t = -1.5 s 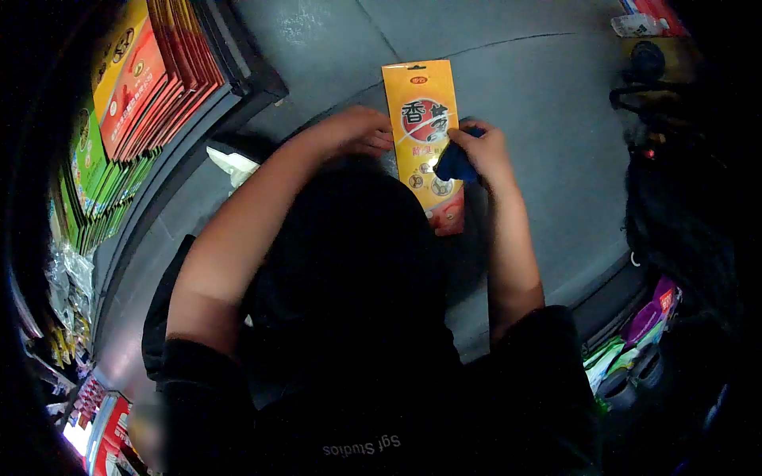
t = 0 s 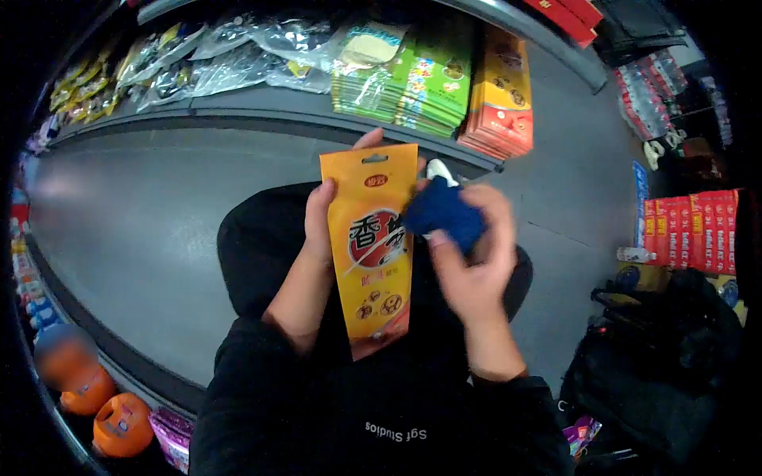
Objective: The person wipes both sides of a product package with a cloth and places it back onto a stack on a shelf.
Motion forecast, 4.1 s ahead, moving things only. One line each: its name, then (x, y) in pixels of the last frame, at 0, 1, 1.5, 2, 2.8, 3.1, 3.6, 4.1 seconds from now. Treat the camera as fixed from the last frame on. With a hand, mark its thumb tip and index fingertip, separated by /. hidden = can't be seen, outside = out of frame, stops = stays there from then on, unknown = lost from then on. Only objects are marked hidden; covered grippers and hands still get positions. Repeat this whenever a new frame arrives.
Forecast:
yellow and red insole package: (373, 252) (391, 269) (390, 276) (385, 276) (388, 278) (394, 279) (397, 280) (400, 281)
blue cloth: (444, 214) (490, 194) (511, 182) (413, 228) (422, 203) (463, 206) (444, 201) (441, 189)
left hand: (328, 173)/(382, 132) (364, 197)/(422, 164) (361, 195)/(426, 172) (358, 194)/(409, 167) (378, 211)/(420, 190) (369, 200)/(422, 179) (381, 195)/(424, 183) (380, 193)/(432, 195)
right hand: (439, 232)/(467, 196) (478, 203)/(495, 171) (509, 175)/(517, 161) (404, 250)/(410, 221) (411, 211)/(412, 190) (485, 204)/(490, 170) (431, 211)/(445, 185) (471, 190)/(475, 171)

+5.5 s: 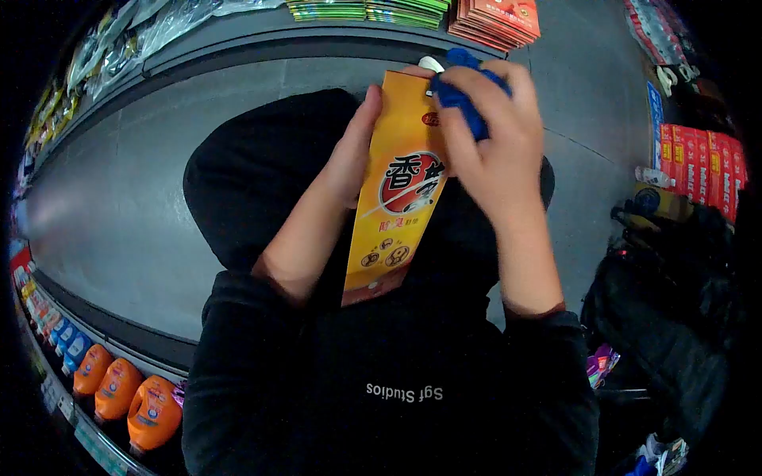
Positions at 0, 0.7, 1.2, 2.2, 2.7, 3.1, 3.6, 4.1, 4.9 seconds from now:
yellow and red insole package: (404, 194) (404, 199) (403, 196) (390, 202) (396, 192) (390, 194) (409, 185) (377, 148) (361, 147)
blue cloth: (468, 92) (448, 80) (492, 89) (409, 119) (421, 106) (378, 154) (442, 138) (344, 247) (350, 266)
left hand: (367, 77)/(431, 77) (372, 85)/(428, 96) (373, 82)/(443, 81) (367, 91)/(424, 86) (361, 93)/(421, 92) (348, 125)/(403, 120) (368, 154)/(425, 147) (321, 118)/(397, 102) (296, 119)/(385, 93)
right hand: (450, 105)/(451, 77) (436, 103)/(428, 76) (484, 101)/(480, 76) (402, 141)/(399, 102) (407, 136)/(403, 97) (381, 189)/(374, 151) (431, 143)/(443, 112) (364, 267)/(346, 249) (369, 282)/(340, 273)

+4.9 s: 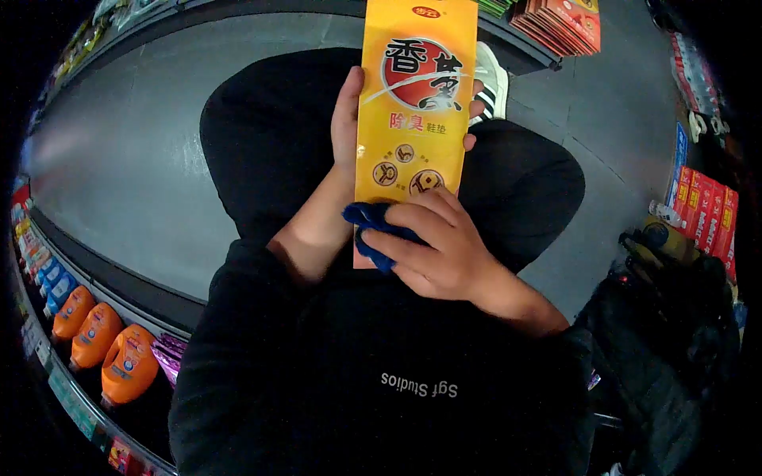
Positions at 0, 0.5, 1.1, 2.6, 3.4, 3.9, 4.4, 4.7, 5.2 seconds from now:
yellow and red insole package: (416, 109) (410, 109) (411, 107) (469, 149) (453, 144) (450, 137) (426, 113) (405, 100) (403, 90)
blue cloth: (381, 233) (409, 202) (543, 157) (546, 138) (486, 118) (592, 124) (486, 181) (461, 248) (535, 146)
left hand: (353, 64)/(449, 62) (348, 73)/(446, 67) (340, 68)/(451, 62) (453, 189)/(460, 140) (443, 187)/(443, 127) (435, 184)/(429, 115) (422, 153)/(408, 98) (397, 127)/(378, 75) (397, 90)/(397, 51)
right hand: (397, 255)/(371, 239) (407, 234)/(398, 204) (559, 150)/(563, 130) (538, 113)/(533, 112) (464, 141)/(472, 102) (623, 114)/(601, 96) (474, 169)/(469, 154) (445, 247)/(445, 228) (538, 128)/(531, 87)

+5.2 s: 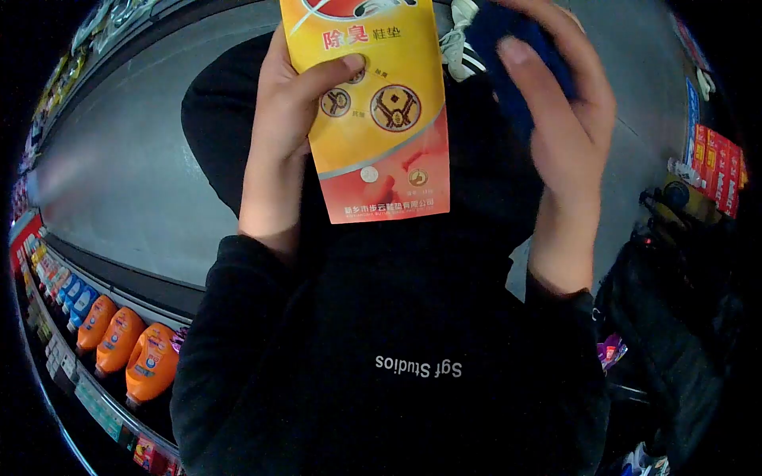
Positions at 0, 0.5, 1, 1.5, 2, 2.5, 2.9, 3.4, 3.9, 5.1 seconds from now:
yellow and red insole package: (362, 36) (305, 22) (286, 11) (327, 20) (323, 22) (364, 31) (378, 20) (338, 11) (346, 17) (354, 21)
blue cloth: (519, 65) (443, 138) (484, 130) (439, 150) (464, 167) (485, 100) (400, 65) (406, 202) (483, 124) (378, 145)
left hand: (350, 34)/(351, 0) (300, 36)/(280, 10) (282, 27)/(260, 10) (325, 38)/(302, 1) (308, 37)/(295, 6) (364, 54)/(338, 8) (364, 26)/(381, 21) (303, 6)/outside (311, 17)/(330, 9) (297, 52)/(403, 11)
right hand: (516, 41)/(499, 1) (434, 148)/(415, 118) (518, 105)/(479, 78) (414, 148)/(416, 131) (461, 163)/(439, 125) (509, 78)/(489, 54) (390, 96)/(399, 40) (417, 212)/(397, 184) (469, 109)/(466, 82) (373, 162)/(364, 124)

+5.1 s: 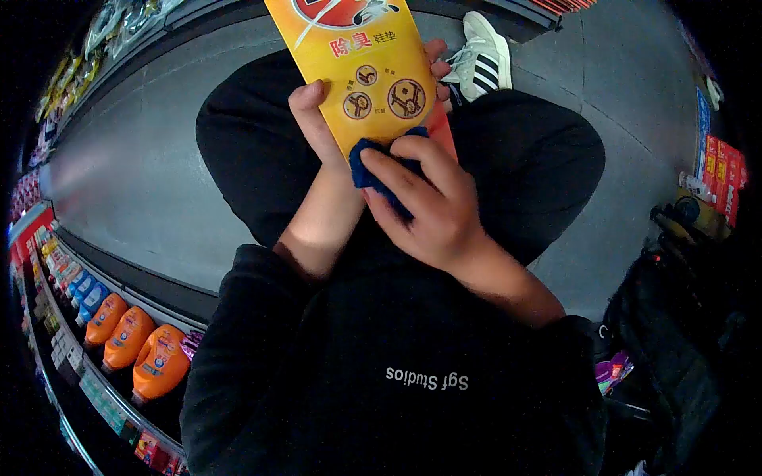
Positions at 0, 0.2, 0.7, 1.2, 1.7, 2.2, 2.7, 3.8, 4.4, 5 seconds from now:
yellow and red insole package: (362, 45) (364, 46) (352, 46) (319, 38) (272, 44) (278, 33) (295, 31) (345, 35) (343, 42) (360, 36)
blue cloth: (386, 170) (435, 128) (442, 152) (436, 159) (386, 217) (464, 149) (494, 165) (544, 132) (497, 112) (352, 174)
left hand: (305, 78)/(411, 33) (296, 87)/(409, 33) (293, 79)/(407, 33) (265, 71)/(355, 6) (225, 76)/(307, 1) (224, 73)/(309, 0) (231, 67)/outside (283, 66)/(398, 24) (289, 68)/(399, 28) (313, 50)/(415, 21)
right hand: (381, 185)/(372, 150) (424, 128)/(431, 91) (425, 158)/(432, 125) (423, 160)/(433, 126) (395, 230)/(381, 192) (453, 155)/(448, 120) (508, 128)/(502, 111) (543, 118)/(560, 93) (491, 110)/(498, 91) (365, 197)/(344, 164)

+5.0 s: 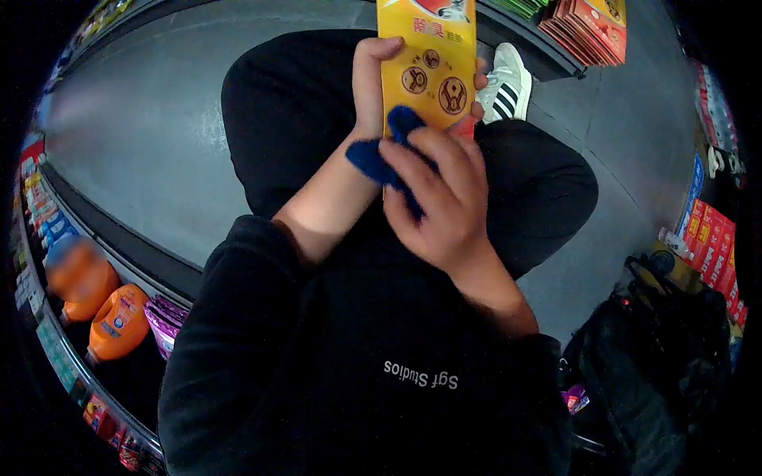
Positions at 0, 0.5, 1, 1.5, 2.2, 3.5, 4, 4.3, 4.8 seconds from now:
yellow and red insole package: (430, 38) (404, 30) (466, 87) (423, 96) (366, 75) (412, 60) (442, 59) (496, 74) (622, 69)
blue cloth: (389, 159) (455, 236) (480, 212) (477, 215) (504, 176) (548, 193) (540, 194) (534, 224) (614, 193)
left hand: (389, 36)/(477, 41) (357, 26)/(446, 18) (449, 99)/(430, 61) (377, 46)/(474, 68) (310, 46)/(427, 13) (339, 63)/(464, 37) (375, 69)/(486, 51) (489, 57)/(475, 24) (575, 45)/(566, 18)
right hand: (393, 185)/(389, 147) (459, 250)/(459, 213) (466, 182)/(461, 173) (465, 177)/(457, 167) (493, 166)/(506, 150) (539, 165)/(556, 163) (533, 177)/(547, 177) (515, 196)/(522, 168) (616, 146)/(610, 140)

